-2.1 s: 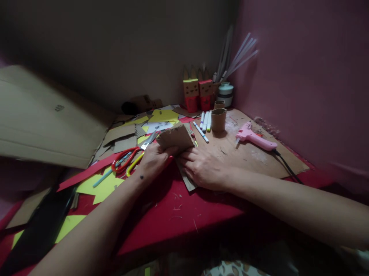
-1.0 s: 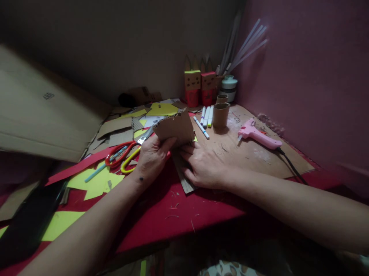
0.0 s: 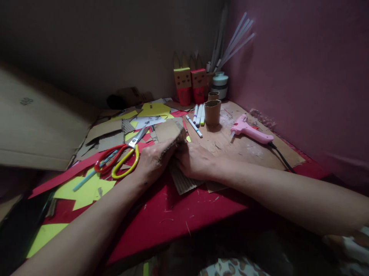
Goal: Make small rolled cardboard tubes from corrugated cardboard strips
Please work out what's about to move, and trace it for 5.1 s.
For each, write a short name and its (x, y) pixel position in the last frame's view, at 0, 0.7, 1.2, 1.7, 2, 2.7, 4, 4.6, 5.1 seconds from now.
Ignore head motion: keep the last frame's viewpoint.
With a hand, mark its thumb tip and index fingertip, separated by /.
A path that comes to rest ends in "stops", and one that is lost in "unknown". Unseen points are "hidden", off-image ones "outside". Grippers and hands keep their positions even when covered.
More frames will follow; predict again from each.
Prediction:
corrugated cardboard strip: (181, 173) (181, 168) (182, 166) (183, 166) (184, 169) (180, 160) (179, 157) (178, 156) (179, 160)
thin cardboard liner strip: (170, 136) (152, 136) (139, 135) (163, 148) (173, 158) (158, 153) (128, 169) (125, 145) (112, 136)
right hand: (177, 160)/(175, 160) (174, 160)/(172, 157) (175, 160)/(170, 150) (174, 147)/(174, 152) (171, 149)/(170, 154) (173, 147)/(165, 143) (162, 151)/(158, 146) (170, 146)/(176, 132) (170, 151)/(177, 137)

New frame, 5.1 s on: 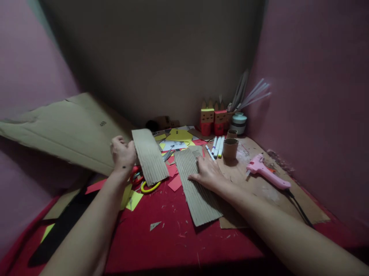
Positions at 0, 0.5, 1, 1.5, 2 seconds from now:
corrugated cardboard strip: (196, 186) (192, 189) (187, 196) (192, 195) (199, 185)
left hand: (136, 144)/(130, 139) (186, 162)/(183, 161) (187, 170)/(179, 170) (184, 165)/(177, 159) (191, 165)/(190, 165)
right hand: (190, 176)/(197, 164) (194, 173)/(197, 165) (191, 175)/(195, 161) (190, 173)/(196, 163) (197, 153)/(199, 155)

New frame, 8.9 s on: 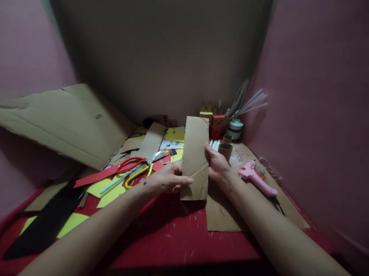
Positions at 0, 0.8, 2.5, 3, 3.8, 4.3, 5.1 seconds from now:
corrugated cardboard strip: (195, 158) (178, 141) (164, 153) (183, 155) (181, 145) (192, 153) (186, 153)
left hand: (194, 178)/(191, 182) (182, 168)/(179, 174) unknown
right hand: (202, 143)/(194, 142) (183, 175)/(182, 174) (189, 167)/(175, 156) (190, 164)/(182, 160) (184, 162)/(184, 166) (193, 157)/(202, 140) (181, 172)/(177, 172)

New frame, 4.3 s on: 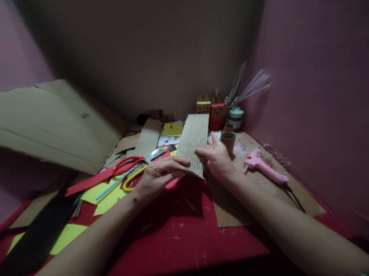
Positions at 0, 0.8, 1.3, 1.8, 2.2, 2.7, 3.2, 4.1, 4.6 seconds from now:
corrugated cardboard strip: (193, 146) (187, 147) (179, 155) (163, 171) (186, 147) (184, 150) (177, 147) (176, 146) (182, 151)
left hand: (184, 171)/(189, 172) (181, 160)/(182, 169) (178, 163)/(178, 172) (171, 163)/(175, 166) (173, 160)/(170, 152) (178, 165)/(174, 164) (174, 164)/(166, 160) (181, 164)/(175, 149) (182, 168)/(182, 153)
right hand: (195, 150)/(203, 131) (183, 168)/(179, 168) (186, 175)/(176, 175) (188, 178)/(169, 167) (185, 163)/(178, 160) (183, 166)/(176, 163) (189, 163)/(188, 167) (190, 162)/(184, 165) (186, 166)/(182, 166)

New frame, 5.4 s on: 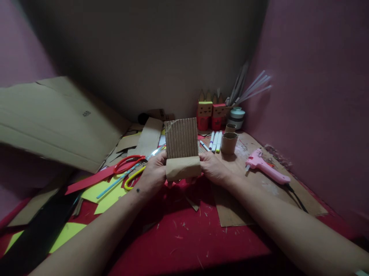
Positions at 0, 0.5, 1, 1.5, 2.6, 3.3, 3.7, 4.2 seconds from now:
corrugated cardboard strip: (183, 150) (185, 149) (189, 150) (185, 150) (179, 148) (181, 152) (179, 157) (186, 151)
left hand: (186, 168)/(184, 161) (186, 168)/(187, 160) (181, 161)/(183, 174) unknown
right hand: (186, 165)/(182, 170) (188, 165)/(181, 164) (192, 172)/(182, 168) (187, 167)/(181, 163) (187, 166)/(183, 163) unknown

